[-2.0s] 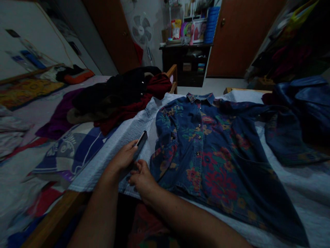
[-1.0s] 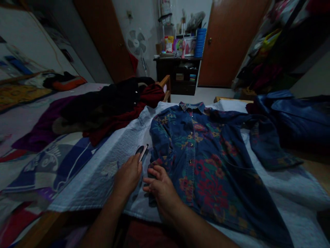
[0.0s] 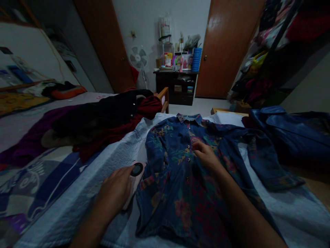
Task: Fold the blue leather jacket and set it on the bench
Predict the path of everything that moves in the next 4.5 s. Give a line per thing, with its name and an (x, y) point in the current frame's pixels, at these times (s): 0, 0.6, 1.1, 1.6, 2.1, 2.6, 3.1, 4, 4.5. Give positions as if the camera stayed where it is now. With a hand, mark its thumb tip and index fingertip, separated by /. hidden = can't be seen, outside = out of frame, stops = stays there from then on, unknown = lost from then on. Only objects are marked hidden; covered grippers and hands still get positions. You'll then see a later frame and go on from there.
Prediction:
left hand: (132, 177)/(137, 167) (189, 134)/(188, 132) (184, 137)/(185, 137) unknown
right hand: (195, 152)/(191, 148) (193, 136)/(189, 134) (191, 138)/(188, 137) (191, 135)/(190, 134) (190, 135)/(188, 135) (190, 134)/(190, 134) (189, 133)/(191, 132) (191, 134)/(191, 132) (189, 136)/(190, 131)

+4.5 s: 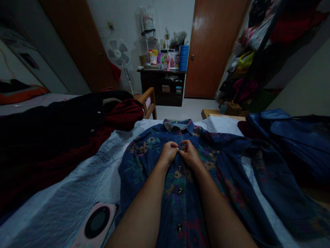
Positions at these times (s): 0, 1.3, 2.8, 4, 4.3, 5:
floral denim shirt: (187, 201) (186, 201) (184, 189) stops
left hand: (178, 150)/(178, 147) (181, 150)/(181, 146) (177, 139)/(179, 136) (179, 138)/(178, 137) (179, 138)/(179, 138) (178, 139)/(178, 140)
right hand: (180, 151)/(181, 144) (185, 150)/(181, 145) (180, 136)/(179, 136) (180, 135)/(180, 136) (181, 136)/(182, 134) (188, 133)/(187, 123)

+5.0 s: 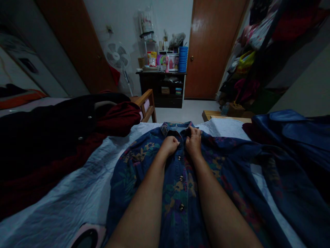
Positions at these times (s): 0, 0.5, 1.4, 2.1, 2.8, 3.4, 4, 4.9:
left hand: (179, 144)/(178, 145) (176, 141)/(176, 141) (175, 135)/(180, 133) (178, 139)/(183, 137) (175, 139)/(181, 136) (179, 138)/(183, 138) (180, 138)/(183, 138) (183, 137)/(184, 134)
right hand: (189, 138)/(188, 127) (188, 135)/(186, 134) (185, 136)/(184, 134) (185, 138)/(181, 135) (187, 140)/(181, 137) (186, 135)/(184, 134) (184, 136)/(181, 136) (184, 137)/(184, 136)

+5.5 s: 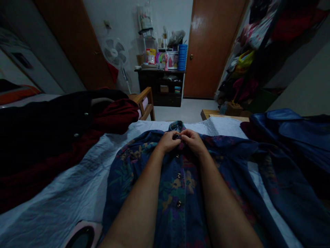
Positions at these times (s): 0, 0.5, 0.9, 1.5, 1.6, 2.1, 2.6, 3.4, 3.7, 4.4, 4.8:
right hand: (181, 136)/(181, 136) (180, 138)/(178, 136) (181, 138)/(178, 137) (182, 138)/(179, 137) (182, 139)/(178, 138) (182, 140)/(180, 139) (179, 140)/(180, 139) (180, 140)/(181, 142) (180, 139)/(182, 142) (180, 144)/(181, 142) (181, 145)/(182, 141)

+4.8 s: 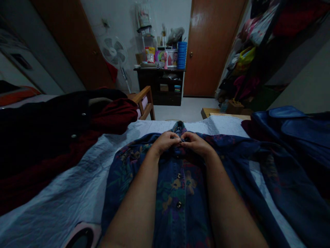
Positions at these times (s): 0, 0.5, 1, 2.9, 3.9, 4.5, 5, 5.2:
left hand: (181, 141)/(180, 142) (180, 144)/(179, 146) (179, 147)/(178, 145) (177, 142)/(172, 138) (167, 132)/(170, 127) (167, 130)/(165, 118) (173, 140)/(170, 130) (160, 134)/(160, 129)
right hand: (181, 144)/(181, 141) (181, 145)/(180, 143) (180, 145)/(179, 143) (187, 138)/(186, 135) (180, 141)/(182, 133) (182, 139)/(184, 133) (178, 139)/(179, 134) (188, 131)/(184, 130)

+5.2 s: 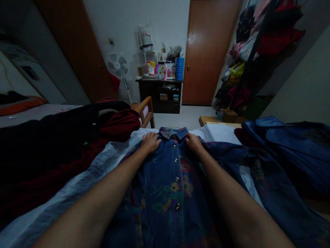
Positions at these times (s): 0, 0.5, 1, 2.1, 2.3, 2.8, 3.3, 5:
floral denim shirt: (183, 200) (182, 201) (183, 201) (187, 223) (188, 231) (187, 242) (188, 229) hidden
left hand: (160, 141)/(160, 137) (149, 140)/(148, 139) (158, 142)/(157, 135) (125, 234)/(134, 203) (108, 235)/(131, 209) (84, 239)/(99, 217) (87, 240)/(88, 219) unknown
right hand: (185, 138)/(183, 138) (195, 137)/(197, 136) (187, 140)/(187, 135) (171, 205)/(171, 185) (172, 234)/(171, 204) outside outside outside

